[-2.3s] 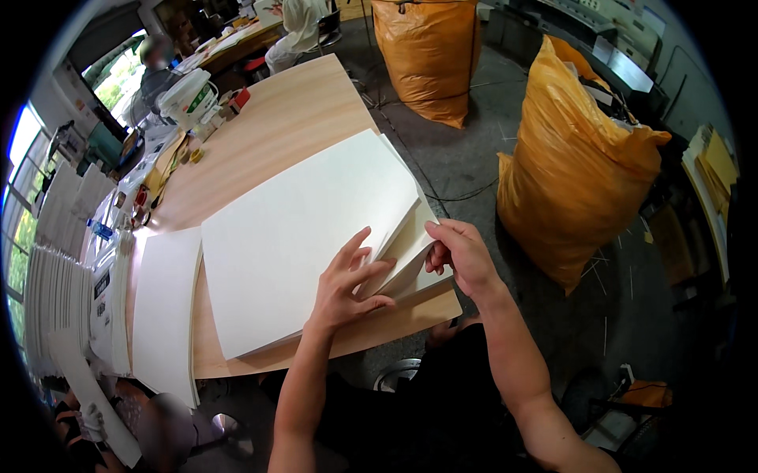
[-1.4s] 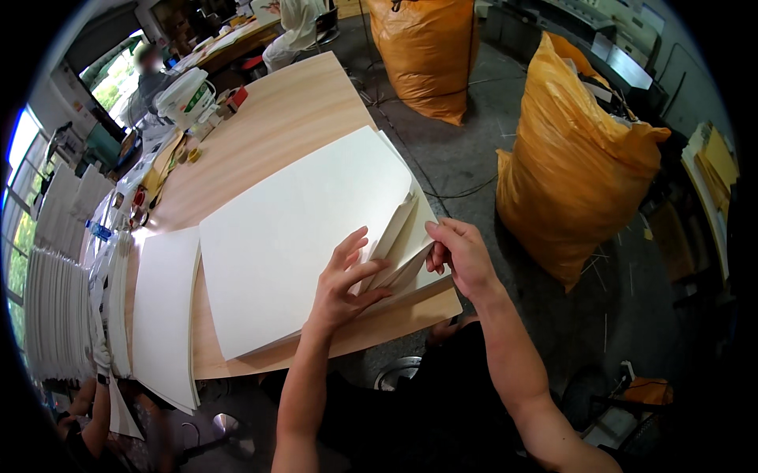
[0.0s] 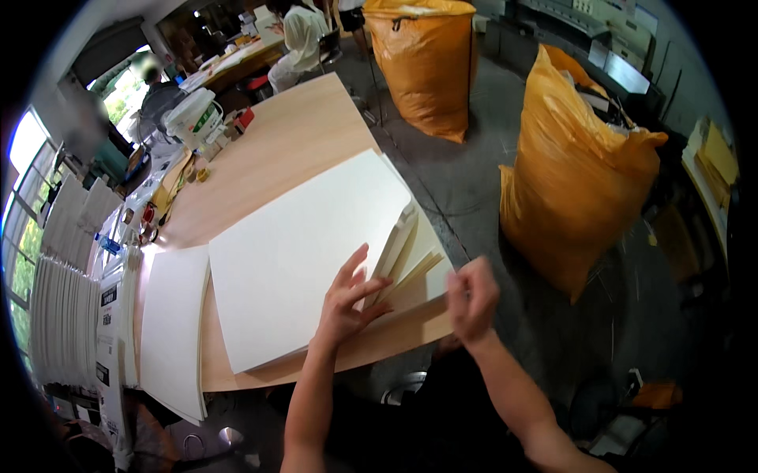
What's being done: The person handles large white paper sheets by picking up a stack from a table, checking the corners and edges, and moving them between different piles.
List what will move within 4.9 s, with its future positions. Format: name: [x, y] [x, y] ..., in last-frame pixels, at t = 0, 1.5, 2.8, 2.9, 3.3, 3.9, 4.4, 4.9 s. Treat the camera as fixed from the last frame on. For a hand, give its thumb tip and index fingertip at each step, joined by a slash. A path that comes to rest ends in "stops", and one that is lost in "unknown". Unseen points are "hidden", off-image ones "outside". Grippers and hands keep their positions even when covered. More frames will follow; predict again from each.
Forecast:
batch of large white paper sheets: [310, 254] [276, 275] [169, 324] stops
left hand: [390, 310]/[389, 283] [284, 384]/[276, 367] [309, 325]/[305, 308] [367, 299]/[377, 290] [381, 301]/[380, 283] [378, 299]/[375, 270] [386, 306]/[381, 281] [386, 309]/[383, 282]
right hand: [449, 278]/[455, 281] [405, 250]/[402, 243] [468, 274]/[479, 283] [461, 276]/[477, 285] [413, 264]/[430, 276] [412, 247]/[430, 270] [423, 240]/[431, 264] [421, 240]/[430, 264]

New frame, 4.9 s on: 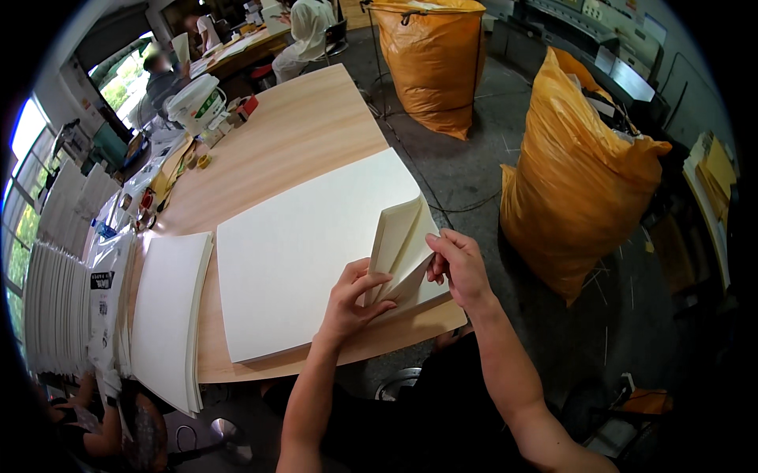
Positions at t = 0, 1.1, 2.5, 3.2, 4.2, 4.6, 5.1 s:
left hand: [392, 303]/[390, 276] [396, 302]/[403, 271] [394, 299]/[400, 275] [396, 305]/[398, 277] [386, 293]/[397, 275] [394, 306]/[398, 274] [396, 294]/[404, 262]
right hand: [432, 235]/[440, 259] [413, 313]/[410, 303] [459, 235]/[453, 267] [440, 240]/[444, 266] [433, 241]/[441, 266] [435, 292]/[438, 284] [425, 302]/[422, 290]

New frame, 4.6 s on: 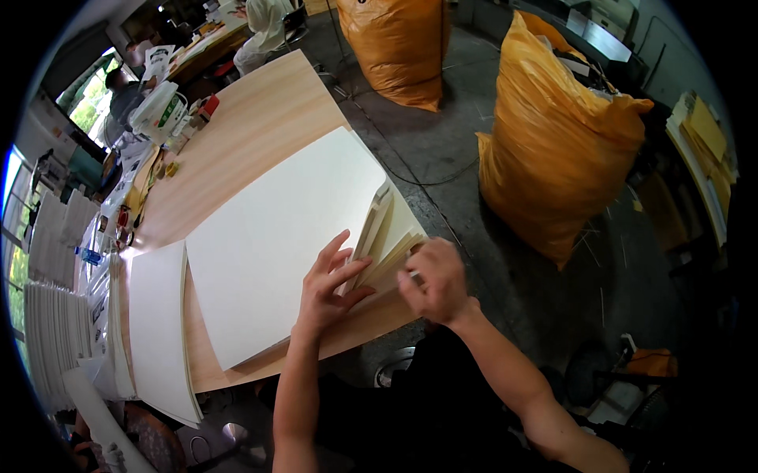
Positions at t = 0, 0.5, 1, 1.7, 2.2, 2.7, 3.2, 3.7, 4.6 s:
batch of large white paper sheets: [290, 240] [306, 238] [288, 241] [291, 241] [291, 241] [291, 239] [294, 239] [296, 238] [240, 273]
left hand: [370, 292]/[368, 259] [370, 279]/[373, 245] [365, 272]/[382, 257] [375, 285]/[381, 256] [381, 288]/[383, 262] [364, 278]/[378, 259] [370, 278]/[380, 258] [376, 288]/[382, 262] [248, 347]/[213, 352]
right hand: [408, 274]/[411, 265] [400, 285]/[397, 272] [400, 236]/[416, 249] [416, 225]/[425, 247] [411, 227]/[420, 251] [409, 232]/[418, 256] [415, 228]/[424, 254] [424, 229]/[428, 251] [378, 299]/[392, 258]

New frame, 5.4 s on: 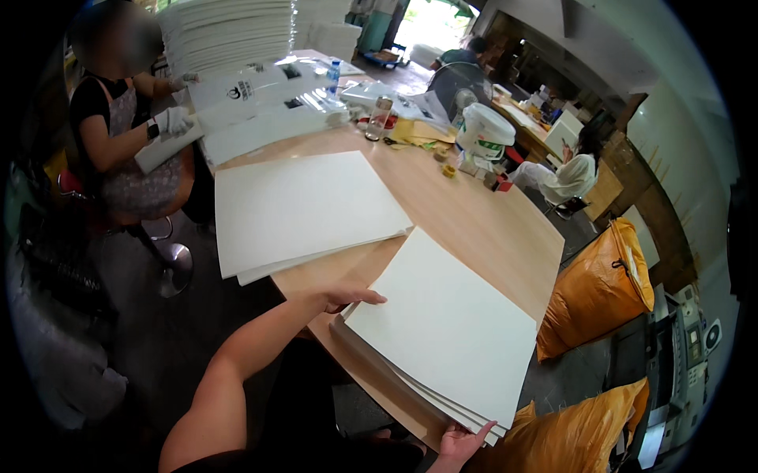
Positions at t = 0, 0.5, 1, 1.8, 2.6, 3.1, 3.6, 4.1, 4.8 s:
batch of large white paper sheets: [444, 325] [432, 303] [306, 208] [372, 247] stops
left hand: [385, 294]/[380, 300] [357, 317]/[370, 293] [249, 249]/[258, 248] [425, 366]/[439, 365] [445, 422]/[469, 403] [452, 399]/[472, 399] [451, 413]/[469, 403] [446, 419]/[468, 404] [446, 416]/[470, 404]
right hand: [497, 421]/[484, 408] [500, 379]/[492, 371] [390, 229]/[390, 228] [482, 443]/[472, 448] [512, 418]/[500, 426] [503, 413]/[493, 425] [515, 417]/[500, 429] [513, 415]/[500, 426] [508, 422]/[496, 434]

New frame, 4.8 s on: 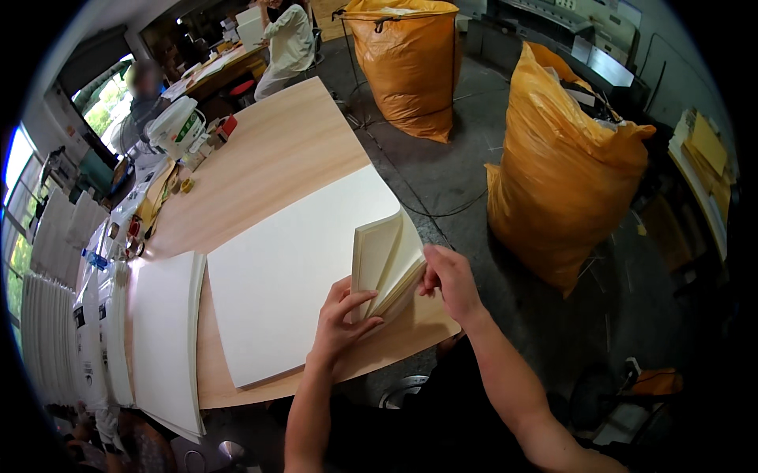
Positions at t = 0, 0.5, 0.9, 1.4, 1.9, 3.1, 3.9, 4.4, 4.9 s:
left hand: [382, 321]/[375, 292] [381, 324]/[384, 287] [380, 308]/[378, 283] [384, 308]/[385, 291] [386, 319]/[384, 291] [384, 316]/[389, 295] [384, 320]/[386, 298] [395, 319]/[414, 292] [257, 369]/[248, 364]
right hand: [424, 256]/[433, 277] [402, 328]/[397, 318] [434, 290]/[436, 293] [424, 257]/[427, 275] [428, 251]/[425, 273] [418, 255]/[420, 275] [422, 257]/[426, 278] [401, 330]/[392, 304] [392, 300]/[404, 277]

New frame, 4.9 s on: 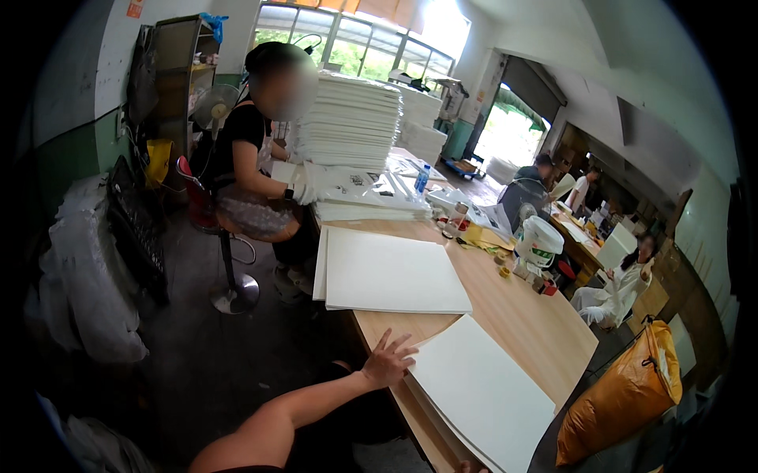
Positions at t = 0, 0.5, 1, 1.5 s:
batch of large white paper sheets: [483, 390] [478, 412] [503, 405] [396, 265]
left hand: [404, 369]/[410, 363] [391, 415]/[407, 417] [437, 403]/[447, 386] [332, 282]/[338, 279]
right hand: [473, 462]/[482, 465] outside outside/[517, 472] [454, 308]/[454, 309]

